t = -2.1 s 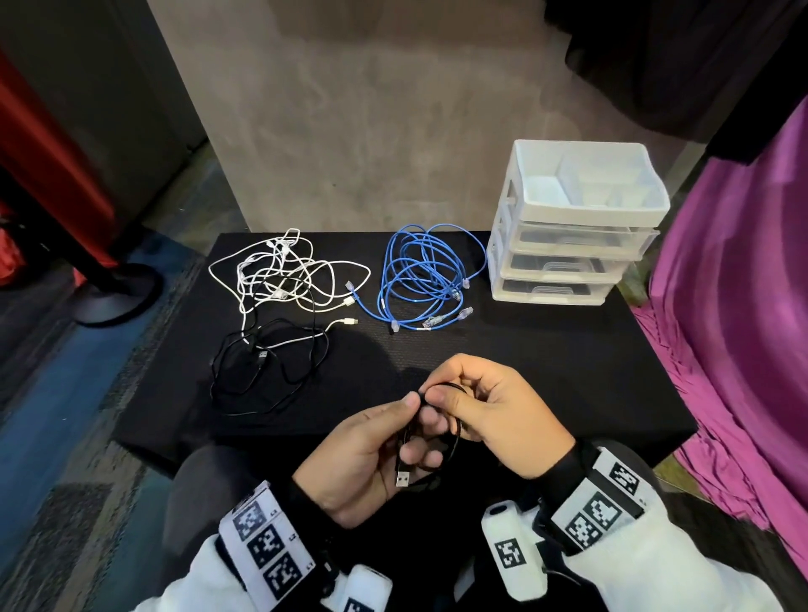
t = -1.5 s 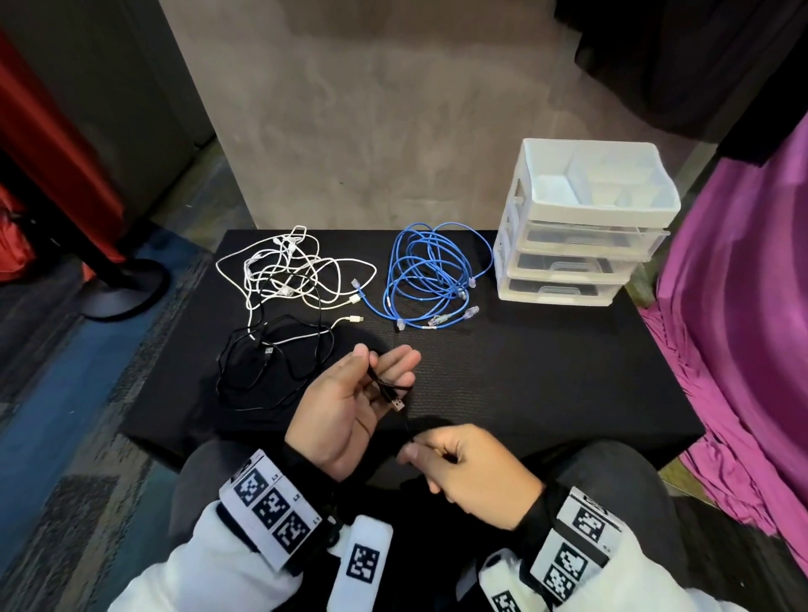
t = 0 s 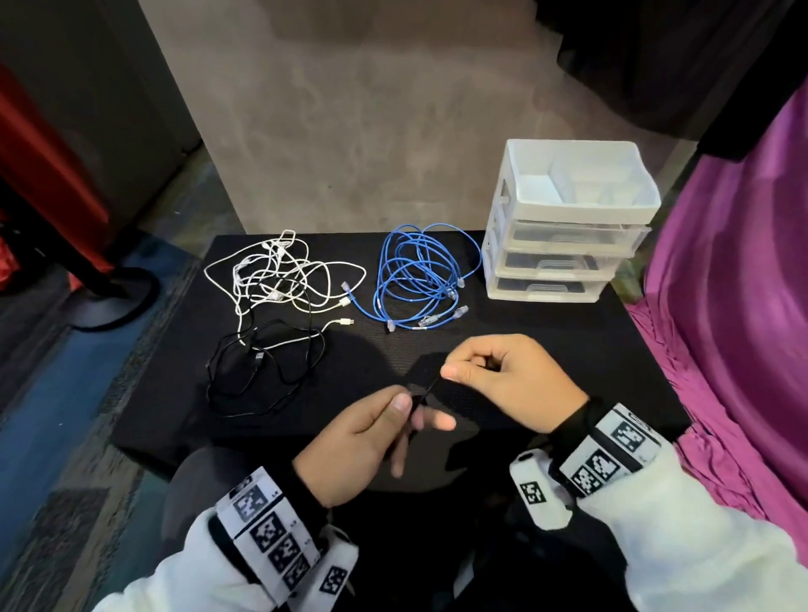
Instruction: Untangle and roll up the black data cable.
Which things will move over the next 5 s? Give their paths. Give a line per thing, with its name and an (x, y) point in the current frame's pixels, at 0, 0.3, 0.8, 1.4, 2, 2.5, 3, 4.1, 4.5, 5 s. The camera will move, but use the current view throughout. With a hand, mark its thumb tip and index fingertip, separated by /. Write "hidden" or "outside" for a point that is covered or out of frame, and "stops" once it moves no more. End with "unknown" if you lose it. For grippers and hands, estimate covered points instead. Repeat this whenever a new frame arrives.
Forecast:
short black USB cable: (420, 406) (393, 398) (403, 417) (411, 403) (414, 403) (415, 396) (399, 385) (411, 383) (421, 372) (421, 368)
left hand: (409, 390)/(416, 427) (374, 370)/(380, 397) (388, 385)/(390, 410) (399, 382)/(413, 413) (403, 373)/(416, 402) (403, 365)/(415, 391) (382, 350)/(391, 373) (394, 350)/(404, 369) (397, 355)/(411, 365) (393, 357)/(408, 368)
right hand: (442, 369)/(447, 376) (447, 388)/(439, 395) (424, 389)/(433, 354) (430, 396)/(416, 391) (422, 407)/(418, 366) (423, 404)/(412, 399) (441, 395)/(437, 388) (405, 414)/(411, 409) (427, 393)/(419, 374) (438, 370)/(441, 356)

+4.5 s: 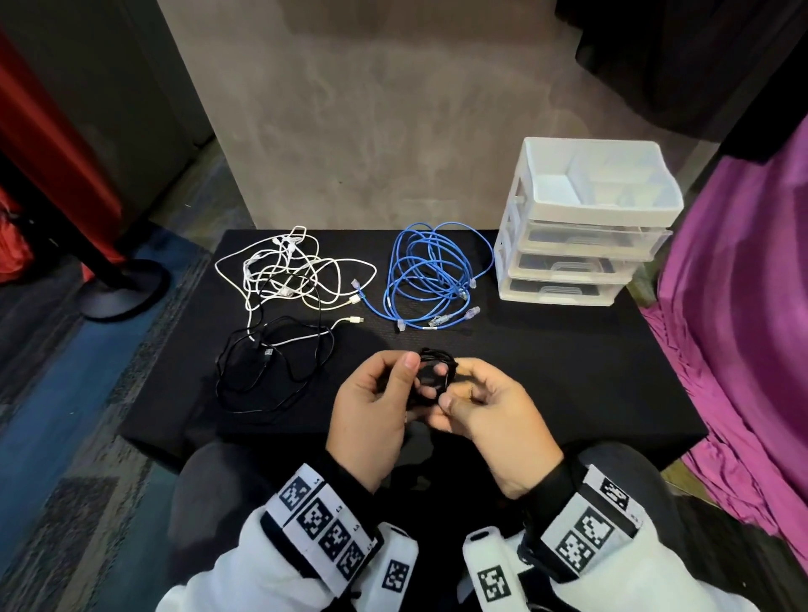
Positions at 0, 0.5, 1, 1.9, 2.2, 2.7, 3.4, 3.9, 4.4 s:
short black USB cable: (433, 375) (433, 371) (440, 374) (439, 376) (438, 378) (431, 368) (418, 350) (433, 354) (426, 368)
left hand: (409, 356)/(423, 367) (405, 358)/(420, 370) (414, 357)/(428, 375) (430, 382)/(440, 384) (430, 385)/(434, 385) (431, 377)/(431, 377) (411, 358)/(412, 353) (419, 359)/(424, 352) (414, 367)/(419, 366)
right hand: (438, 396)/(431, 376) (450, 373)/(454, 358) (457, 381)/(461, 356) (462, 387)/(463, 367) (456, 382)/(461, 358) (438, 388)/(444, 385) (480, 356)/(468, 353) (447, 364)/(441, 360) (454, 377)/(438, 369)

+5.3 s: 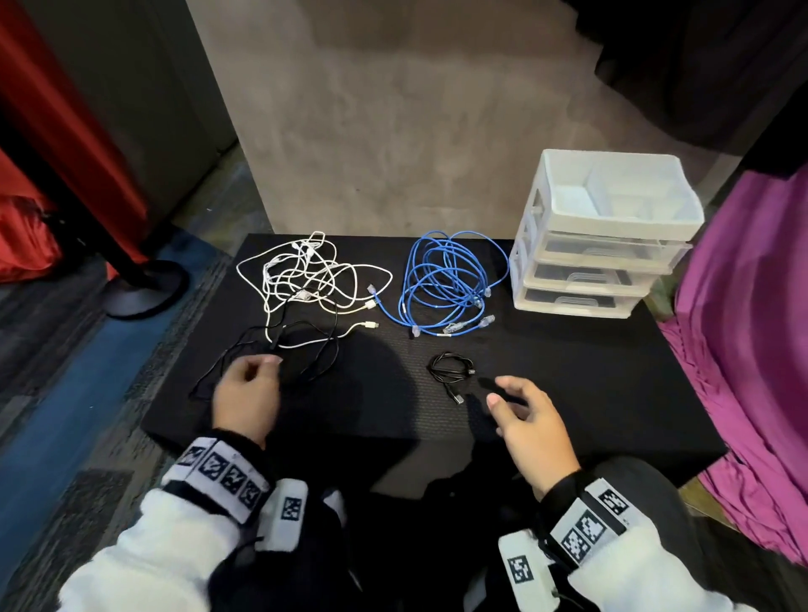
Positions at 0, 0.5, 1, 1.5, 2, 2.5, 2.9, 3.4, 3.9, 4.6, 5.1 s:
long black USB cable: (280, 353) (273, 359) (253, 353) (378, 351) (383, 412) (419, 409) (422, 425) (420, 414) (413, 417) (416, 426) (409, 419)
left hand: (270, 357)/(276, 363) (240, 371)/(231, 368) (201, 268)/(214, 275) (373, 353)/(369, 378) (378, 353)/(386, 378) (420, 390)/(419, 424) (415, 433)/(445, 423) (426, 423)/(427, 420) (417, 414)/(399, 420) (417, 404)/(422, 426) (394, 379)/(398, 405)
right hand: (490, 397)/(493, 381) (469, 403)/(462, 401) (461, 393)/(450, 391) (453, 334)/(445, 355) (412, 450)/(402, 462) (415, 412)/(460, 400) (445, 393)/(428, 408) (430, 393)/(435, 411) (426, 391)/(420, 410) (424, 385)/(416, 400) (425, 388)/(413, 399)

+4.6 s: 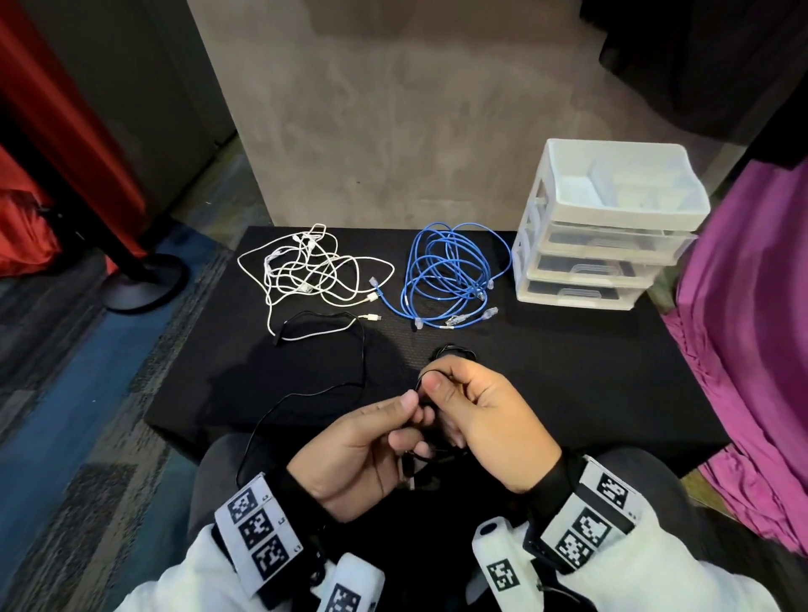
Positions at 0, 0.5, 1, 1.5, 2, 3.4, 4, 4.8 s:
long black USB cable: (423, 416) (416, 409) (382, 388) (427, 408) (386, 397) (423, 403) (431, 415) (365, 370)
left hand: (422, 395)/(427, 417) (399, 370)/(404, 396) (363, 345)/(380, 363) (419, 391)/(432, 426) (376, 358)/(388, 378) (405, 370)/(411, 403) (422, 402)/(430, 438) (334, 334)/(353, 360)
right hand: (429, 376)/(421, 392) (430, 379)/(417, 390) (405, 455)/(412, 471) (446, 385)/(454, 400) (405, 462)/(412, 482) (451, 366)/(453, 390) (441, 399)/(447, 410) (467, 441)/(461, 454)

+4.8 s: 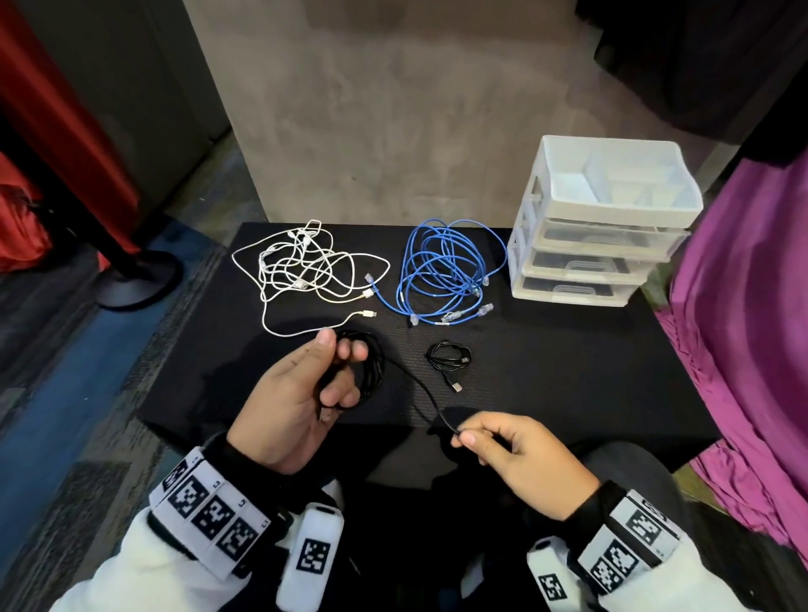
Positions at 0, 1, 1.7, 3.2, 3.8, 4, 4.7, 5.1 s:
long black USB cable: (361, 366) (430, 415) (356, 356) (410, 373) (409, 380) (392, 385) (427, 425) (419, 411)
left hand: (329, 329)/(348, 355) (411, 383)/(417, 408) (333, 330)/(342, 354) (382, 357)/(399, 359) (376, 359)/(393, 375) (363, 369)/(376, 386) (409, 375)/(430, 406) (403, 368)/(410, 403)
right hand: (462, 436)/(456, 449) (448, 382)/(429, 384) (471, 411)/(468, 421) (462, 387)/(477, 379) (440, 393)/(434, 401) (465, 390)/(448, 390) (462, 356)/(446, 354) (432, 393)/(440, 376)

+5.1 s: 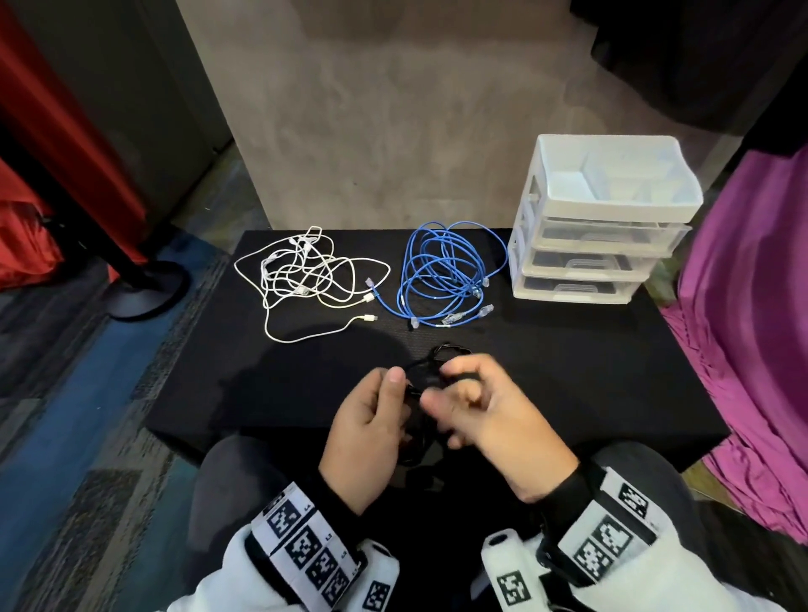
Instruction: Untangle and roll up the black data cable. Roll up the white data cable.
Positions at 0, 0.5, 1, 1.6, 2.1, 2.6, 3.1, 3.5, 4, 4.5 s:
long black USB cable: (417, 414) (413, 418) (431, 415) (414, 398) (422, 406) (438, 409) (423, 389) (454, 375) (453, 362) (443, 362)
left hand: (400, 371)/(408, 406) (403, 387)/(418, 410) (429, 389)/(433, 417) (410, 382)/(410, 402) (402, 370)/(419, 398) (423, 381)/(438, 389) (403, 364)/(416, 370) (441, 355)/(444, 362) (430, 345)/(426, 351) (350, 334)/(346, 336)
right hand: (428, 395)/(437, 378) (436, 409)/(423, 378) (442, 400)/(439, 385) (451, 379)/(456, 404) (438, 393)/(429, 383) (435, 403)/(440, 381) (455, 392)/(454, 393) (469, 367)/(476, 365) (474, 354)/(477, 358) (452, 346)/(446, 347)

